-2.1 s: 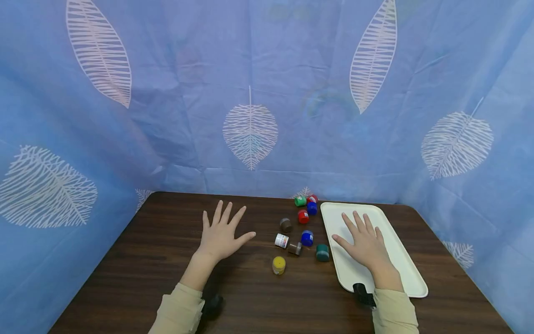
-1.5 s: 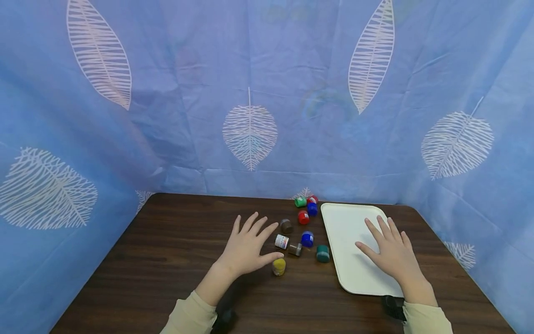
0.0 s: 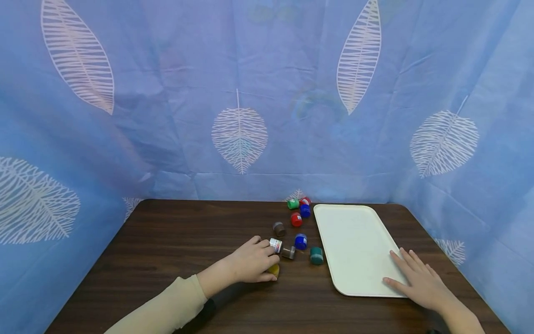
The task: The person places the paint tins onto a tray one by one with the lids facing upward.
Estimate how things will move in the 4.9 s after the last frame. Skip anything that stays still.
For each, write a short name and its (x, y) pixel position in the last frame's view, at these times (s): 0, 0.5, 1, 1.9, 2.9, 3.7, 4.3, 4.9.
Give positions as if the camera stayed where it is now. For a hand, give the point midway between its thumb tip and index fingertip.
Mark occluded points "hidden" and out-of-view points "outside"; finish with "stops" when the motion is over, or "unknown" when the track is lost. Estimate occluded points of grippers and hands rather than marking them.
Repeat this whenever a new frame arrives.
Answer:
yellow paint tin: (274, 270) (274, 270) (276, 265) (302, 243) (341, 221) (351, 212) (357, 216) (360, 217)
left hand: (281, 271) (281, 272) (284, 267) (310, 246) (347, 226) (358, 215) (363, 216) (366, 218)
right hand: (395, 265) (398, 270) (396, 271) (397, 275) stops

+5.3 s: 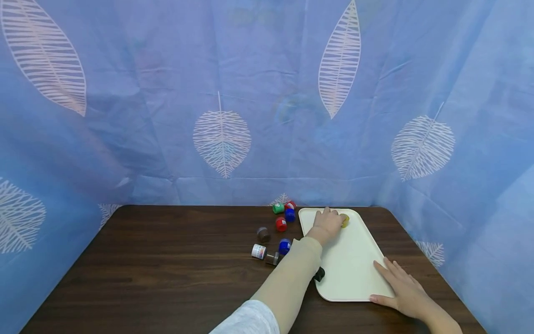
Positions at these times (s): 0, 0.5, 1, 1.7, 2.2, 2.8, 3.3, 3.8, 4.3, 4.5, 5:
teal paint tin: (301, 263) (301, 263) (301, 263) (301, 263) (301, 263) (301, 263) (301, 266) (301, 264) (303, 255) (304, 247) (311, 230)
left hand: (349, 222) (354, 225) (357, 218) (340, 231) (326, 251) (311, 263) (308, 262) (309, 265) (311, 254) (312, 246) (317, 231)

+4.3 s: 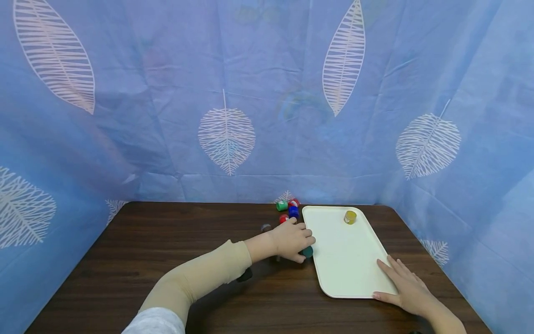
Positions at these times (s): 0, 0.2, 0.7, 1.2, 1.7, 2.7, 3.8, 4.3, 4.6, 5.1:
teal paint tin: (306, 251) (307, 244) (314, 227) (326, 224) (331, 217) stops
left hand: (314, 251) (315, 243) (320, 229) (332, 227) (338, 220) (338, 217) (342, 210) (344, 207) (341, 209) (329, 224)

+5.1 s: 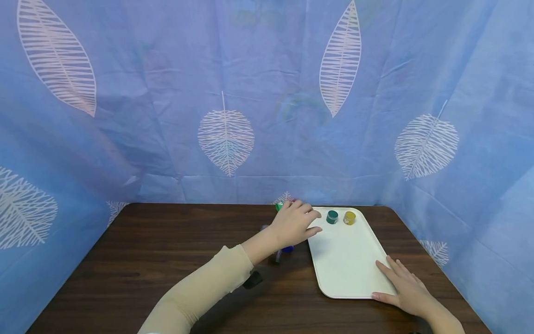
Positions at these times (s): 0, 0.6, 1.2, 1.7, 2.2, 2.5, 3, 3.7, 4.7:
brown paint tin: (276, 256) (276, 256) (276, 256) (275, 257) (277, 259) (283, 259) (296, 256) (312, 242) (317, 218)
left hand: (328, 224) (304, 241) (288, 255) (286, 259) (288, 259) (293, 260) (304, 256) (320, 243) (324, 219)

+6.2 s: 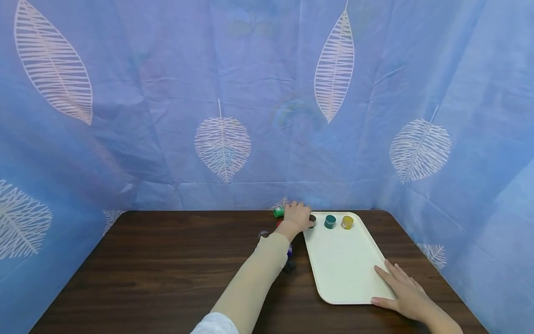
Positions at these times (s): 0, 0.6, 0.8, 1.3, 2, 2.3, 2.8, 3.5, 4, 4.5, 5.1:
blue paint tin: (289, 251) (289, 251) (289, 251) (289, 251) (289, 251) (289, 250) (289, 248) (295, 245) (307, 240) (323, 236) (338, 233)
left hand: (319, 218) (319, 220) (317, 223) (311, 231) (300, 238) (298, 243) (296, 247) (302, 242) (315, 239) (331, 236) (347, 232)

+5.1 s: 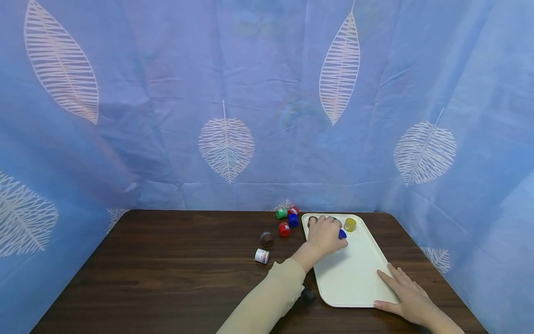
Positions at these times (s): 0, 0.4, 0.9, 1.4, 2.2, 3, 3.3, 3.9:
blue paint tin: (341, 235) (348, 236) (354, 240) (358, 242) stops
left hand: (350, 234) (357, 237) (361, 242) (370, 241) (370, 239) (347, 245) (332, 246) (297, 247)

